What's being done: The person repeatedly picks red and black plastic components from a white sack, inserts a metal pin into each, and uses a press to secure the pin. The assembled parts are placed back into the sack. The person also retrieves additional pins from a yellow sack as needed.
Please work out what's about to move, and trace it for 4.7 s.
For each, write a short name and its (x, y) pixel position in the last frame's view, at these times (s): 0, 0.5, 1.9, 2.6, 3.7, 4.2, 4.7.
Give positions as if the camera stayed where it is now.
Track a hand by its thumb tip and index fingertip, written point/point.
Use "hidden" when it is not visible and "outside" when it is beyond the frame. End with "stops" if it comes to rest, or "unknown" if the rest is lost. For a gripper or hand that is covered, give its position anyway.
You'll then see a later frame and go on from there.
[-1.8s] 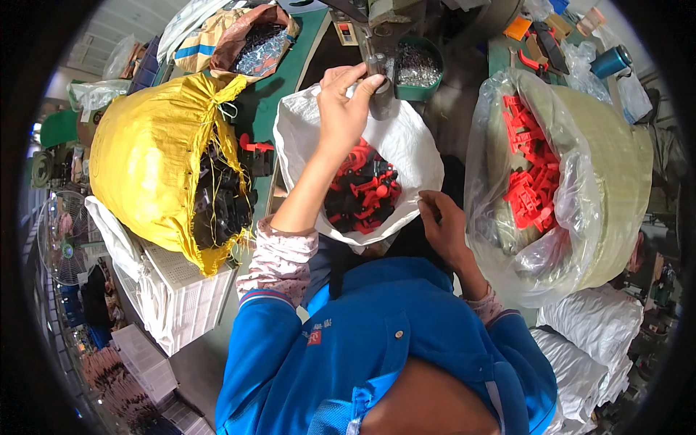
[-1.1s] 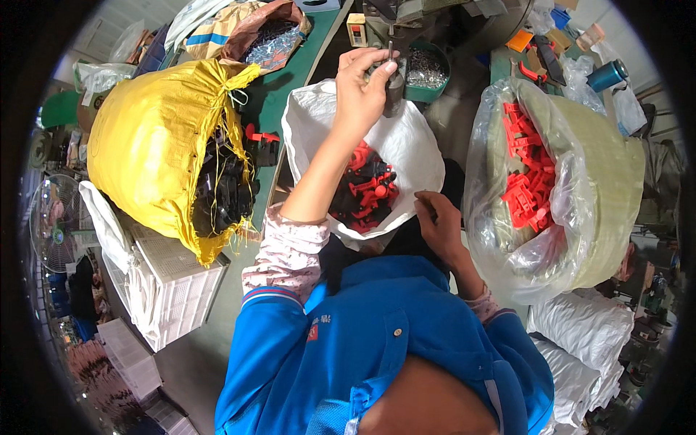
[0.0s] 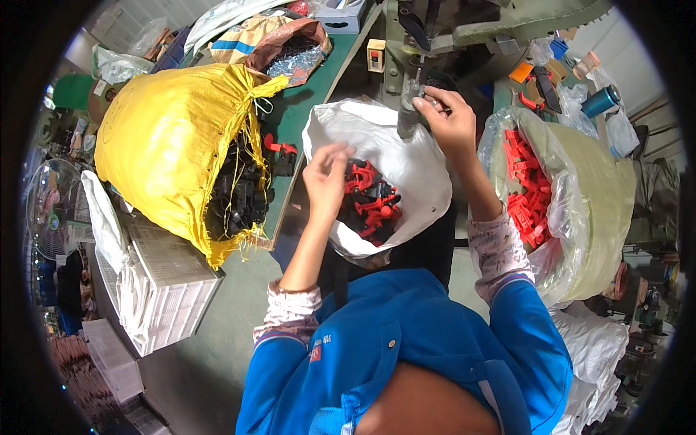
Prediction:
steel punch pin: (416, 90) (402, 79) (529, 248) (519, 236) (528, 218) (499, 221) (494, 223)
left hand: (343, 155)/(345, 145) (292, 191)/(295, 183) (496, 204)/(496, 198) (504, 207)/(502, 200) (483, 193)/(485, 194) (478, 182)/(480, 184) (482, 172)/(479, 181)
right hand: (419, 102)/(427, 90) (397, 83)/(405, 76) (517, 240)/(521, 234) (510, 234)/(509, 231) (533, 212)/(531, 215) (499, 216)/(498, 211) (492, 221)/(490, 215)

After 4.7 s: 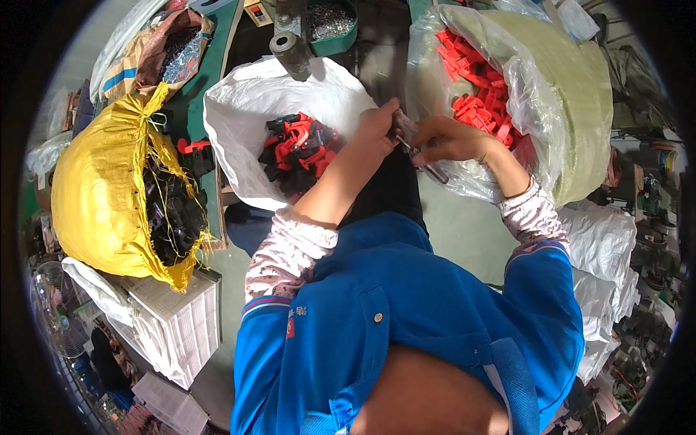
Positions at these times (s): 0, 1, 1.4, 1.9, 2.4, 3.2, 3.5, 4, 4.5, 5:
steel punch pin: (424, 162) (397, 173) (304, 158) (306, 125) (262, 61) (256, 45) (255, 42) (263, 33) (258, 33) (260, 11)
small scrap of clear plastic film: (402, 124) (256, 139) (278, 149) (271, 137) (250, 115) (259, 73) (271, 67) (276, 58) (272, 53) hidden
left hand: (395, 96)/(394, 109) (201, 163)/(214, 147) (240, 199)/(229, 169) (217, 168)/(226, 160) (199, 131)/(204, 124) (222, 93)/(213, 89) (221, 88)/(209, 80) (226, 76)/(214, 70) (219, 77)/(209, 71) (208, 17)/(192, 9)
right hand: (418, 162)/(417, 152) (352, 188)/(352, 175) (243, 186)/(246, 186) (245, 138)/(252, 146) (184, 69)/(206, 78) (188, 49)/(200, 57) (188, 45)/(198, 44) (208, 34)/(214, 26) (209, 36)/(208, 28) (199, 17)/(209, 19)

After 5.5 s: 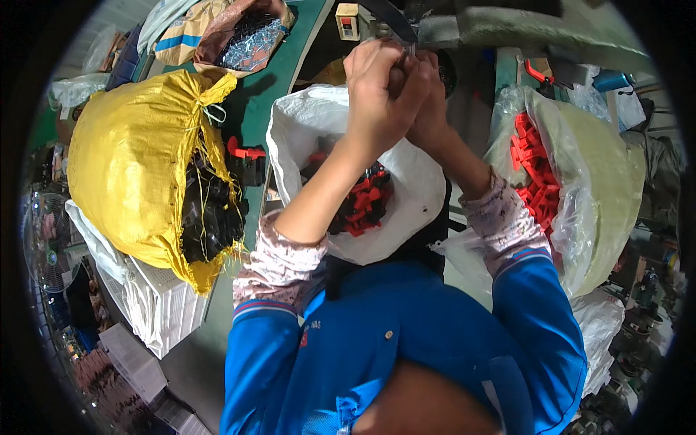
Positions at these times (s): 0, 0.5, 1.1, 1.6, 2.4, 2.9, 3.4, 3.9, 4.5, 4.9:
steel punch pin: (409, 63) (404, 64) (401, 79) (398, 92) (397, 80) stops
red and black plastic handle assembly: (249, 162) (249, 162) (249, 162) (249, 162) (243, 147) (354, 137) (397, 61) (395, 75) (326, 108) (359, 147)
left hand: (423, 68)/(413, 63) (435, 95)/(413, 91) (403, 58)/(400, 56) (316, 243)/(297, 209) (230, 227)/(194, 209) (305, 248)/(319, 212) (353, 125)/(374, 120) (336, 108)/(358, 119) (263, 202)/(293, 186) (305, 221)/(325, 223)
right hand: (378, 86)/(385, 72) (379, 109)/(378, 101) (362, 84)/(366, 66) (332, 180)/(330, 170) (398, 271)/(391, 261) (370, 257)/(355, 236) (424, 179)/(429, 144) (414, 159)/(415, 141) (348, 258)/(358, 221) (361, 237)/(377, 222)

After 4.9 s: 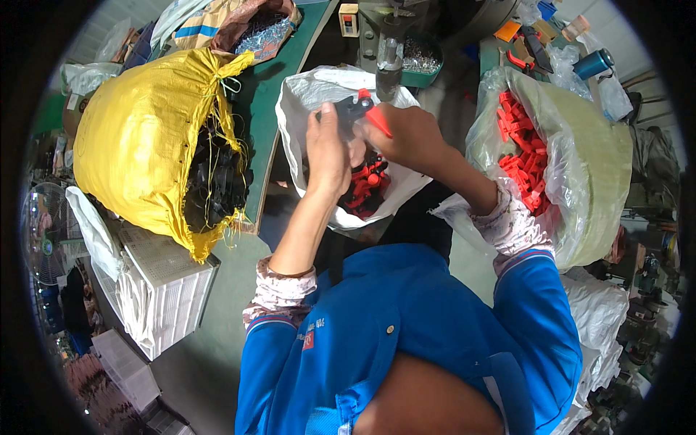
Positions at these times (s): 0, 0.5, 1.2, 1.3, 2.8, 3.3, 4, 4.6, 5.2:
red and black plastic handle assembly: (360, 111) (356, 123) (355, 131) (355, 131) (352, 153) hidden hidden hidden hidden
flat metal hand tool: hidden hidden hidden hidden hidden hidden (522, 43) (514, 47) (429, 51)
left hand: (323, 102)/(338, 112) (312, 128)/(317, 131) (326, 136)/(330, 122) (326, 136)/(330, 121) (308, 131)/(274, 115) (268, 148)/(252, 134) (432, 23)/(427, 9) (431, 22)/(427, 15) (388, 49)/(368, 24)
right hand: (369, 132)/(382, 123) (348, 156)/(358, 148) (374, 156)/(358, 142) (374, 156)/(358, 142) (370, 152)/(368, 127) (399, 146)/(405, 147) (540, 43)/(539, 43) (512, 50)/(516, 55) (443, 60)/(433, 68)

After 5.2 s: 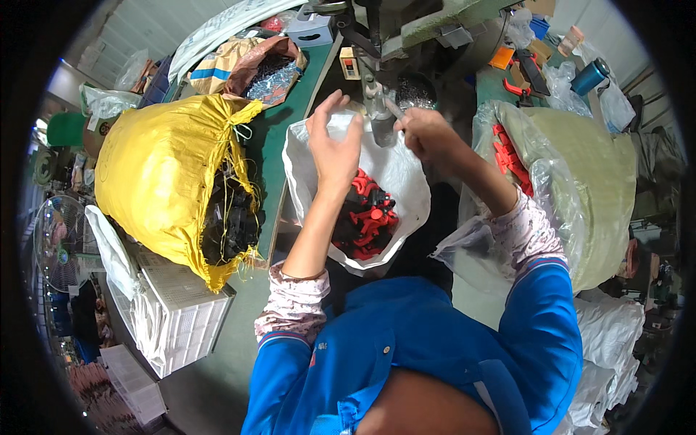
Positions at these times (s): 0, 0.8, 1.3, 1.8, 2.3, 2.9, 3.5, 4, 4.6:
steel punch pin: (374, 89) (379, 94) (379, 95) (377, 93) (380, 92) (374, 91) (366, 92) (363, 98) (361, 85)
small scrap of clear plastic film: (376, 103) (376, 103) (376, 103) (376, 103) (376, 103) (376, 103) (375, 106) (373, 108) (362, 119)
flat metal hand tool: (397, 111) (420, 96) (424, 61) (395, 69) (403, 67) (407, 61) (414, 56) (486, 62) (500, 73)
left hand: (357, 117)/(338, 95) (375, 105)/(370, 93) (383, 112)/(372, 94) (387, 104)/(378, 93) (391, 99)/(385, 86) (394, 88)/(388, 81) (400, 82)/(393, 75) (409, 75)/(412, 69) (409, 65)/(397, 59)
right hand: (406, 121)/(400, 128) (431, 100)/(419, 103) (418, 85)/(401, 72) (382, 68)/(384, 64) (391, 62)/(393, 57) (398, 61)/(396, 58) (410, 53)/(409, 48) (481, 60)/(480, 60) (496, 76)/(500, 70)

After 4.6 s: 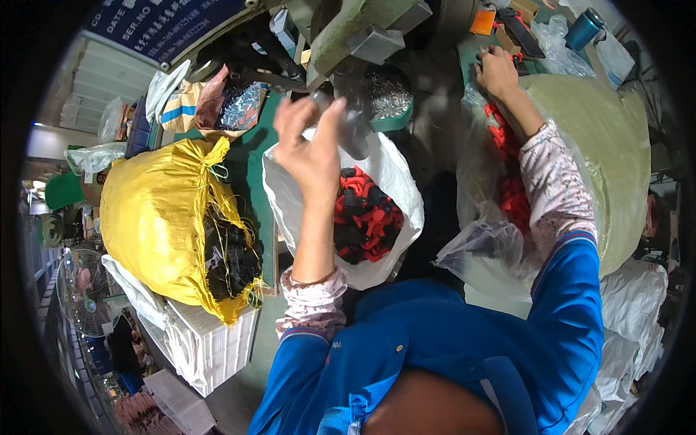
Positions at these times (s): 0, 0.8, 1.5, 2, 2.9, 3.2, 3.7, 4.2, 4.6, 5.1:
steel punch pin: (324, 103) (264, 216) (294, 180) (298, 194) (309, 296) (314, 297) (322, 288) (337, 281) (325, 268) (319, 264)
small scrap of clear plastic film: (329, 148) (308, 181) hidden hidden (351, 262) (353, 265) (357, 262) (367, 262) (355, 253) (348, 249)
left hand: (338, 108)/(322, 103) (249, 218)/(265, 197) (300, 197)/(290, 192) (300, 208)/(293, 199) (318, 299)/(315, 284) (322, 299)/(316, 286) (327, 294)/(326, 281) (343, 287)/(342, 275) (317, 266)/(334, 263) (305, 262)/(325, 254)
right hand: (477, 66)/(481, 56) (347, 232)/(343, 223) (380, 278)/(376, 272) (375, 274)/(372, 268) (302, 290)/(309, 288) (306, 293)/(315, 292) (316, 281)/(325, 283) (328, 263)/(342, 268) (344, 237)/(339, 238) (357, 262)/(355, 261)

